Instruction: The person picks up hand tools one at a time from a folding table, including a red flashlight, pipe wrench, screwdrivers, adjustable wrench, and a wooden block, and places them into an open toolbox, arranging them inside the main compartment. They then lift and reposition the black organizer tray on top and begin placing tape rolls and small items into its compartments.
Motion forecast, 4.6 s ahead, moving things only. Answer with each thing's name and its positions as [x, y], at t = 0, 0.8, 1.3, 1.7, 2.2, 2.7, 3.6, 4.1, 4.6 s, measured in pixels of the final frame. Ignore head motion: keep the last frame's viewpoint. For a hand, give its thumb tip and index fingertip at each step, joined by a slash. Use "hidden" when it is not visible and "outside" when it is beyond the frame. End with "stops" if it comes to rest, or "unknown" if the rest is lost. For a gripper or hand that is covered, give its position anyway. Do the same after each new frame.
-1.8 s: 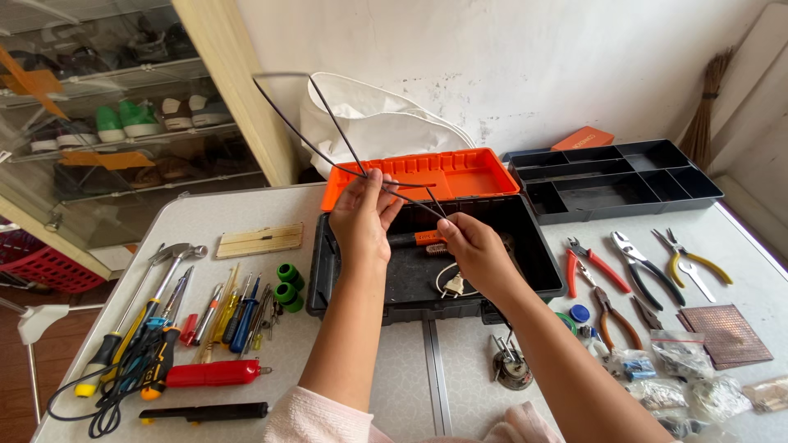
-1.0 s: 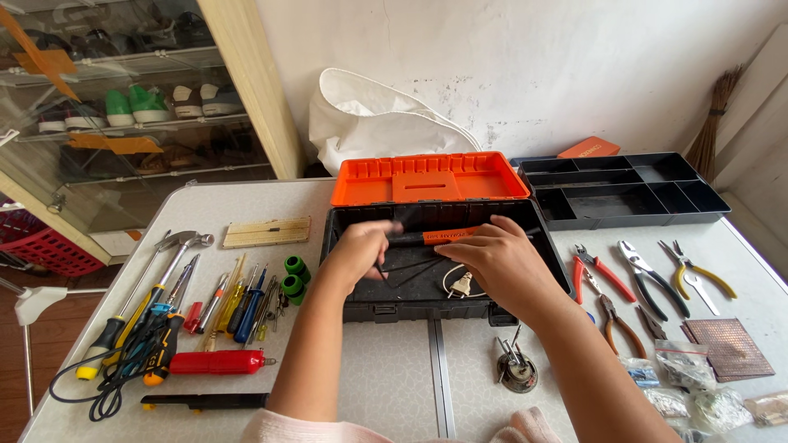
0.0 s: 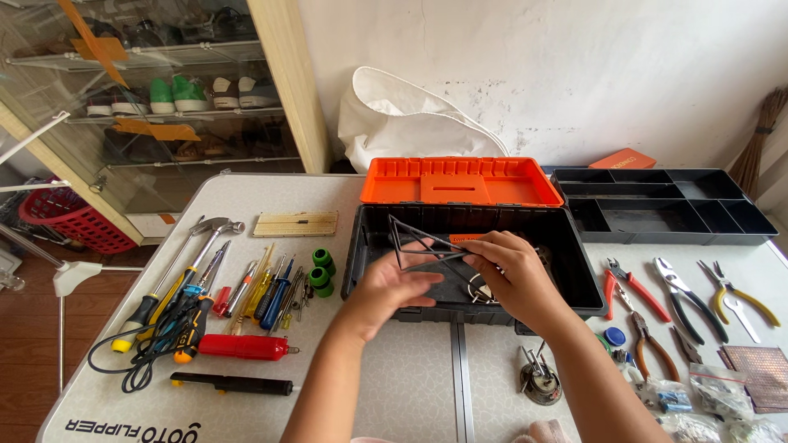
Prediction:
bent black wires: [428, 246] [405, 229] [293, 201] [298, 223] [306, 241] [308, 242] [286, 234] stops
orange pipe wrench: [463, 240] [463, 240] [463, 240] [463, 240] [463, 240] [463, 240] [477, 230] [468, 239] [480, 241]
left hand: [431, 277]/[434, 246] [428, 245]/[435, 234] [301, 228]/[313, 228] [281, 225]/[292, 230] [296, 248]/[300, 244] [294, 267]/[292, 224] [457, 234]/[460, 223] [433, 250]/[441, 232] [465, 260]/[450, 249]
right hand: [468, 260]/[461, 242] [432, 288]/[432, 242] [347, 297]/[339, 257] [328, 286]/[321, 261] [332, 231]/[316, 241] [365, 220]/[348, 225] [520, 240]/[515, 225] [541, 246]/[541, 229] [547, 239]/[551, 223]

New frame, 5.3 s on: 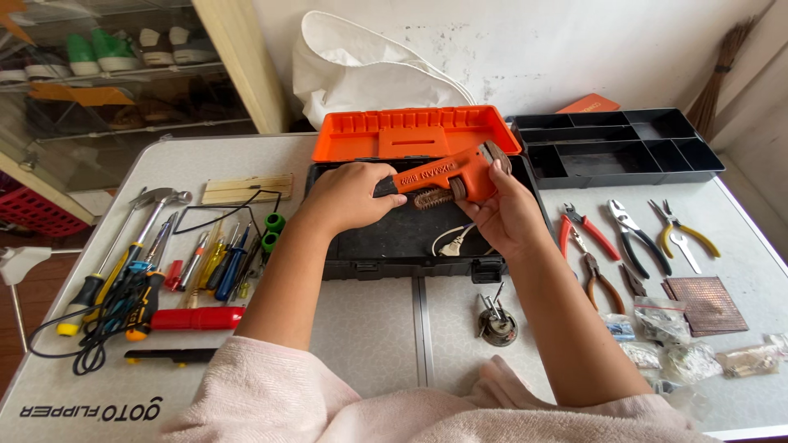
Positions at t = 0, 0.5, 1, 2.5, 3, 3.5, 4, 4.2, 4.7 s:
orange pipe wrench: [419, 177] [401, 242] [378, 320] [402, 319] stops
cream cord with plug: [456, 240] [456, 240] [456, 240] [456, 240] [482, 236] [480, 229] [458, 188] [415, 206] [258, 326]
left hand: [404, 202]/[394, 178] [372, 263]/[373, 233] [353, 338]/[359, 314] [434, 260]/[433, 248] [478, 224]/[463, 221] [466, 238]/[465, 232] [447, 189]/[445, 180] [408, 207]/[405, 199] [244, 331]/[247, 322]
right hand: [498, 160]/[479, 155] [513, 240]/[472, 224] [465, 310]/[445, 310] [514, 233]/[503, 229] [528, 189]/[517, 191] [524, 198]/[518, 190] [495, 199]/[489, 184] [439, 210]/[431, 193] [291, 307]/[280, 284]

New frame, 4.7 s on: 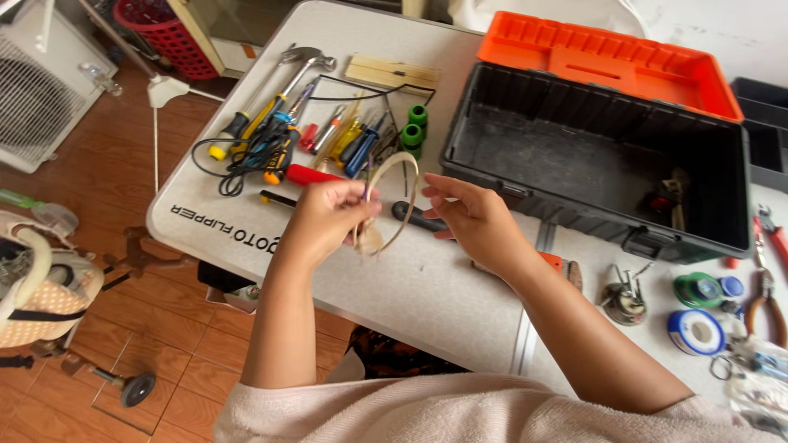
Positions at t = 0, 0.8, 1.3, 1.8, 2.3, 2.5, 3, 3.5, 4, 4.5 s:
cream cord with plug: [387, 209] [423, 264] [434, 267] stops
small red and black switch: [659, 201] [659, 201] [659, 201] [659, 201] [700, 193] [720, 189] [787, 177] outside outside outside
left hand: [381, 207]/[383, 201] [415, 243]/[428, 236] [465, 217]/[470, 209] [661, 171]/[663, 167] [653, 186]/[671, 185] [667, 187]/[684, 174] outside outside [767, 304]/outside [705, 176]/[684, 185]
right hand: [435, 198]/[425, 173] [451, 233]/[440, 224] [512, 236]/[499, 209] [743, 155]/[739, 137] [773, 164]/[771, 146] [783, 161]/[776, 146] [786, 195]/outside outside outside outside

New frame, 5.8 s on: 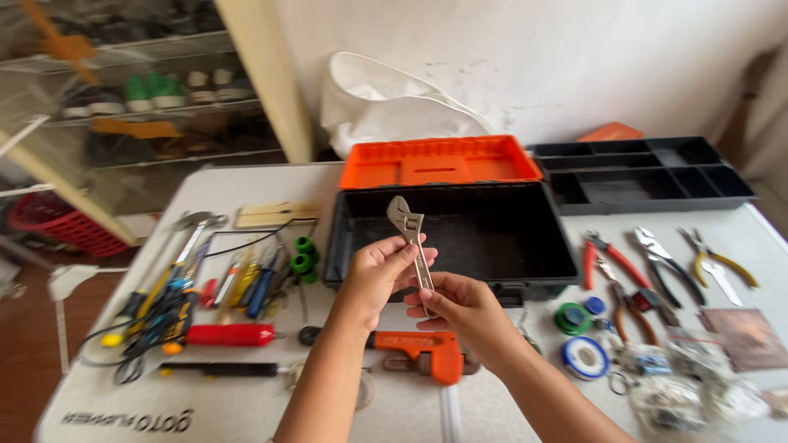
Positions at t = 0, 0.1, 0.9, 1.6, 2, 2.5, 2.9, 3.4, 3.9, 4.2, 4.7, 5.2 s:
silver adjustable wrench: [416, 250] [394, 263] [262, 315] [236, 403] [232, 406] [224, 418] stops
left hand: [415, 244]/[424, 238] [386, 250]/[395, 239] [227, 281]/[238, 271] [208, 407]/[202, 394] [212, 413]/[202, 402] [186, 398]/[175, 380] [211, 328]/[237, 289] [337, 252]/[371, 230] [279, 250]/[318, 228] [270, 261]/[309, 236] [251, 276]/[295, 248] [162, 332]/[197, 300]
right hand: [424, 290]/[410, 285] [404, 304]/[390, 298] [296, 351]/[288, 344] [280, 413]/[266, 394] [274, 413]/[260, 399] [262, 412]/[253, 388] [328, 263]/[299, 257] [504, 218]/[447, 215] [697, 239]/[621, 223] [707, 240]/[634, 222] [574, 230]/[527, 221] [363, 262]/[349, 257]

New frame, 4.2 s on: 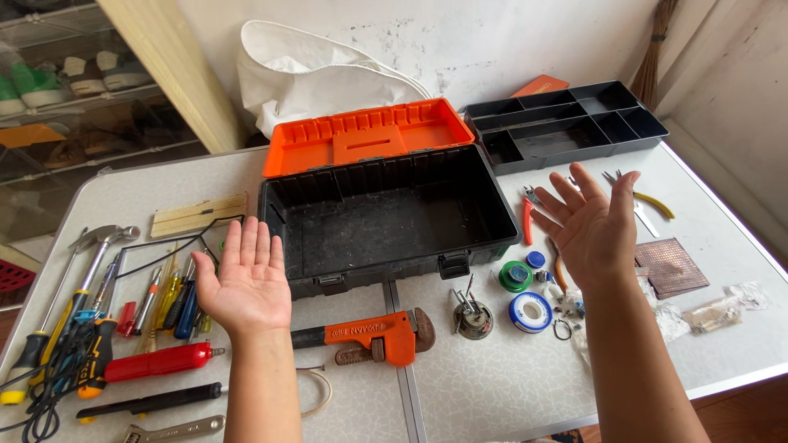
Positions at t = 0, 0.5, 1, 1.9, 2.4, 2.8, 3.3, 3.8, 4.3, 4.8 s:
red cylindrical mini drill: [158, 362] [158, 362] [158, 362] [163, 355] [205, 305] [270, 251] [390, 171] [392, 197] [392, 193] [384, 193]
left hand: [190, 254]/[238, 221] [171, 274]/[223, 235] [66, 355]/[110, 311] [154, 369]/[158, 337] [183, 327]/[184, 289] [236, 277]/[229, 239] [359, 186]/[361, 159] [364, 209]/[362, 197] [358, 205]/[361, 198] [355, 186]/[356, 177]
right hand: [635, 178]/[569, 168] [515, 182]/[469, 178] [300, 242]/[287, 238] [266, 320]/[266, 288] [232, 305]/[222, 296] [310, 252]/[299, 249] [423, 170]/[414, 168] [416, 200]/[410, 199] [419, 200]/[420, 200] [429, 186]/[420, 192]

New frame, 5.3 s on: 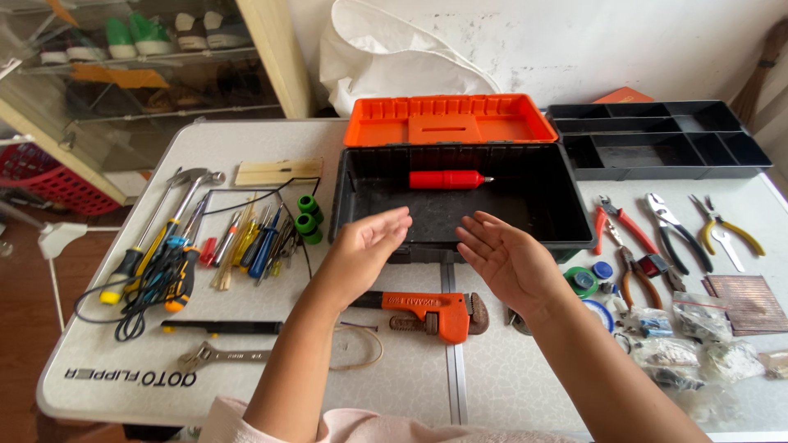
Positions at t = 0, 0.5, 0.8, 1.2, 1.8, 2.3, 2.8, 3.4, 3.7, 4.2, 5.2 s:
orange pipe wrench: [406, 302] [406, 302] [407, 302] [407, 303] [407, 307] [422, 270] [460, 192] [456, 192] [456, 193] [459, 194] [418, 202]
left hand: [401, 232]/[403, 211] [345, 295]/[342, 272] [329, 315]/[319, 277] [333, 305]/[326, 279] [332, 310]/[324, 286] [325, 279]/[313, 246] [372, 205]/[361, 179] [385, 207]/[377, 190] [387, 207]/[382, 191] [389, 208]/[383, 192] [157, 231]/[158, 206]
right hand: [492, 224]/[478, 214] [465, 305]/[468, 271] [466, 351]/[462, 277] [462, 350]/[473, 287] [480, 344]/[476, 292] [516, 309]/[510, 254] [541, 223]/[534, 186] [517, 217]/[511, 198] [518, 217]/[512, 197] [519, 221]/[515, 187] [348, 182]/[311, 192]

